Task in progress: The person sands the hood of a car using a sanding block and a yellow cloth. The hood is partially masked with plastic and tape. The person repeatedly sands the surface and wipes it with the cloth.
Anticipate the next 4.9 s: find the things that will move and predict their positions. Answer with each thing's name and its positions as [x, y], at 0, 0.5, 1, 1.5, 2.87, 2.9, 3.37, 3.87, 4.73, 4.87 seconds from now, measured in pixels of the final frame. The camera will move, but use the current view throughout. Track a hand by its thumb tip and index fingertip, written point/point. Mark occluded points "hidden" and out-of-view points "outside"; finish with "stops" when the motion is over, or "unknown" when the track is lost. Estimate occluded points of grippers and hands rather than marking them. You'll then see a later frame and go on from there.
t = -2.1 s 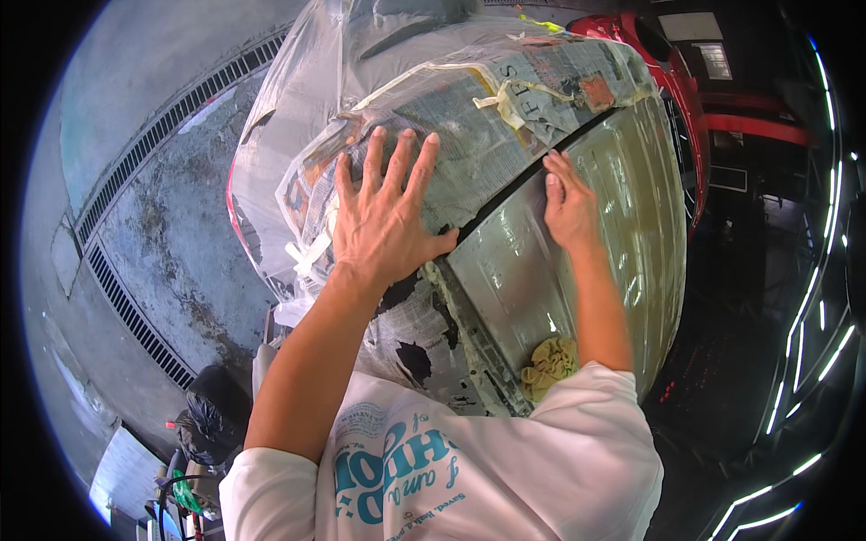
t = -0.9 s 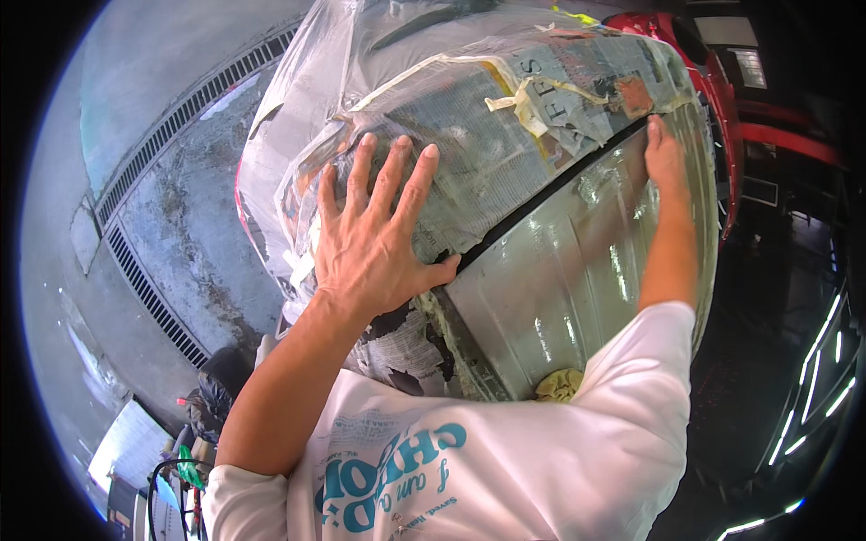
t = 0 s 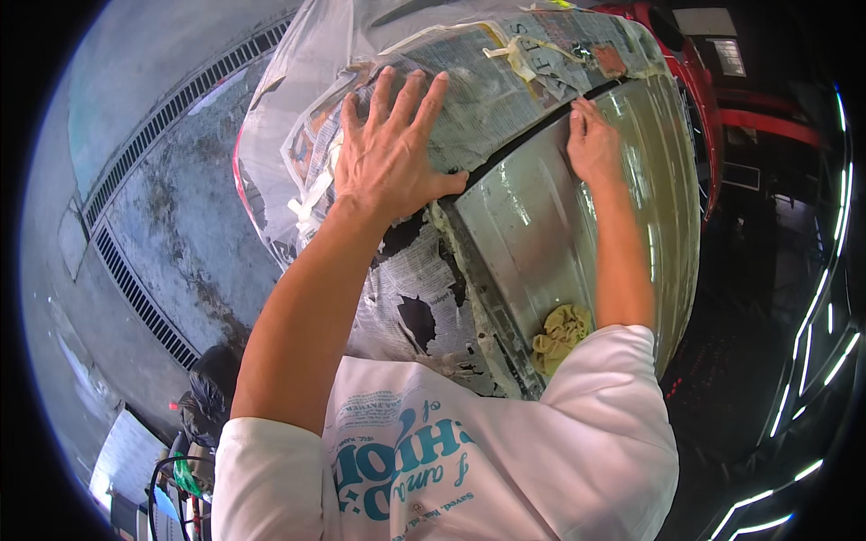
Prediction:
black sanding block: hidden hidden hidden hidden hidden hidden hidden hidden [582, 350] [571, 400]
left hand: [450, 174]/[442, 72] [455, 148]/[439, 66] [454, 139]/[436, 60] [462, 140]/[439, 64] [456, 160]/[440, 73] [457, 165]/[442, 76] [457, 174]/[443, 86] [454, 168]/[439, 79] [449, 143]/[426, 77] [446, 134]/[422, 71]
right hand: [576, 111]/[575, 103] [479, 195]/[480, 173] [472, 198]/[478, 176] [492, 197]/[497, 169] [501, 165]/[514, 140] [506, 159]/[519, 136] [498, 179]/[507, 154] [466, 191]/[476, 166] [598, 365]/[583, 347] [584, 420]/[577, 403]

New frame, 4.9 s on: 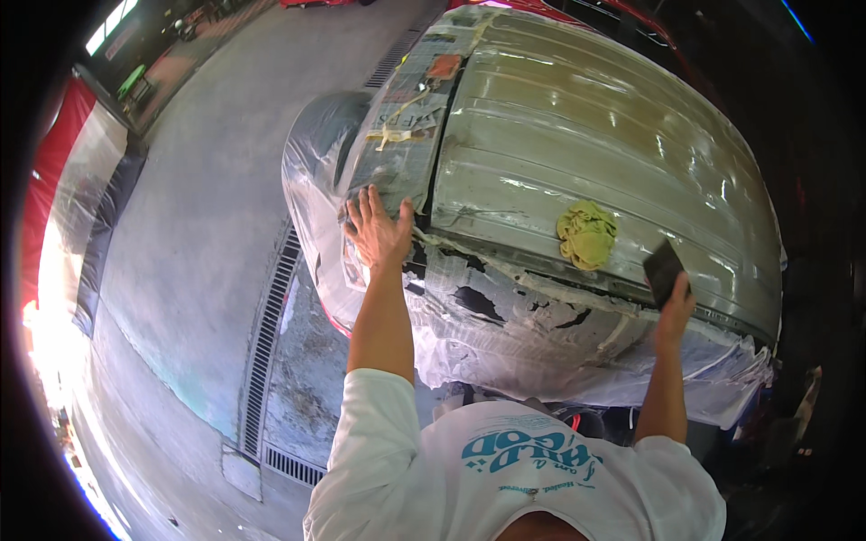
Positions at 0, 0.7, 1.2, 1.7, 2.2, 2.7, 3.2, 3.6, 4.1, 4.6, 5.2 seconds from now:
black sanding block: [663, 272] [683, 428] [657, 399] [652, 393] [655, 396] [639, 285] [584, 199] [612, 187] [593, 209] [720, 285] [670, 159]
red plastic water dipper: [575, 422] [575, 422] [575, 422] [575, 422] [575, 422] [575, 422] [575, 422] [566, 437] [573, 441] [712, 437] [783, 355]
left hand: [406, 201]/[368, 186] [461, 200]/[435, 181] [653, 410]/[638, 409] [657, 390]/[647, 390] [661, 396]/[647, 394] [646, 281]/[632, 271] [589, 207]/[582, 188] [622, 204]/[592, 179] [599, 216]/[588, 200] [728, 291]/[715, 288] [682, 160]/[666, 161]
right hand: [683, 275]/[674, 271] [688, 430]/[682, 422] [672, 404]/[664, 395] [660, 399]/[652, 397] [664, 398]/[656, 392] [640, 405]/[641, 403] [552, 441]/[547, 438] [545, 428]/[537, 434] [542, 444]/[535, 442] [670, 455]/[670, 450] [779, 370]/[776, 369]

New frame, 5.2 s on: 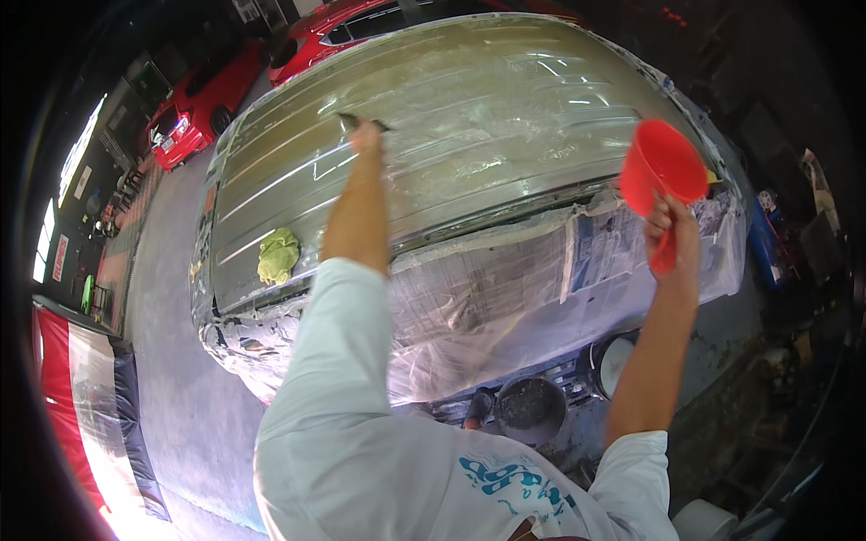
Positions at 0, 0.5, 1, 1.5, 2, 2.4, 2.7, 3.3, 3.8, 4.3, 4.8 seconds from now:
yellow cloth: [277, 256] [277, 256] [219, 296] [214, 389] [237, 445] [246, 451] [258, 457] [283, 479] [277, 453] [252, 419] [229, 395]
black sanding block: [363, 124] [296, 242] [205, 295] [200, 381] hidden hidden hidden hidden [263, 447] [238, 423] [208, 389]
red plastic water dipper: [663, 170] [641, 148] [565, 141] [495, 126] [557, 136] [381, 182] [351, 183] [242, 239] [500, 242] [537, 427] [532, 426]
left hand: [365, 115]/[371, 126] [291, 247]/[279, 244] [200, 297]/[222, 295] [202, 394]/[208, 377] [225, 450]/[229, 438] [236, 458]/[239, 447] [248, 463]/[251, 452] [273, 483]/[274, 473] [266, 455]/[271, 443] [243, 418]/[248, 405] [215, 394]/[219, 377]
right hand: [669, 195]/[664, 199] [631, 170]/[628, 175] [594, 166]/[590, 168] [518, 154]/[517, 153] [583, 170]/[583, 174] [452, 205]/[457, 207] [443, 181]/[445, 183] [345, 255]/[342, 235] [539, 266]/[552, 252] [557, 407]/[559, 408] [553, 414]/[554, 414]

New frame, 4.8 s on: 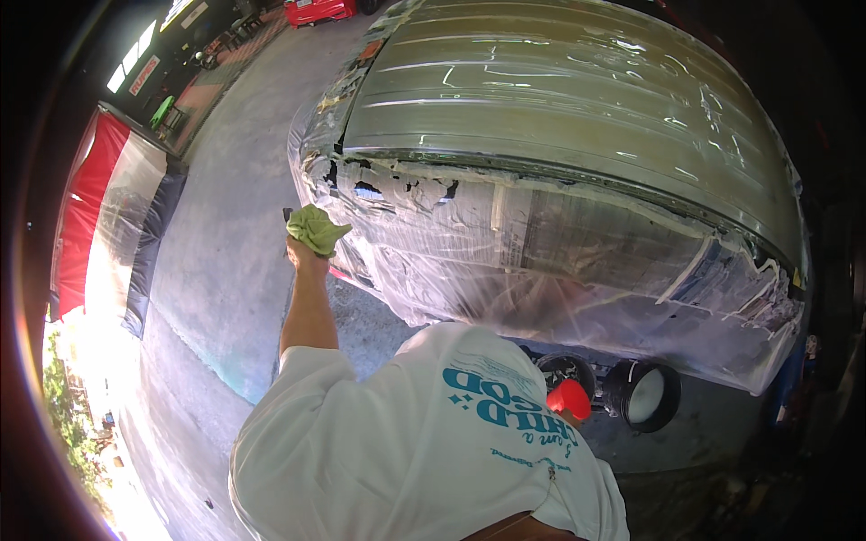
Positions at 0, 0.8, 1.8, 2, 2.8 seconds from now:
yellow cloth: [317, 230] [362, 216] [510, 277] [499, 285] [437, 266]
black sanding block: [288, 216] [323, 229] [530, 232] [521, 238] [454, 226]
red plastic water dipper: [568, 400] [572, 378] [572, 378] hidden hidden
left hand: [293, 225]/[308, 210] [329, 212]/[347, 194] [535, 251]/[515, 255] [533, 255]/[520, 260] [434, 226]/[456, 234]
right hand: [585, 401]/[584, 402] [628, 327]/[636, 316] [545, 292]/[546, 242] [538, 287]/[531, 237] [451, 239]/[439, 214]

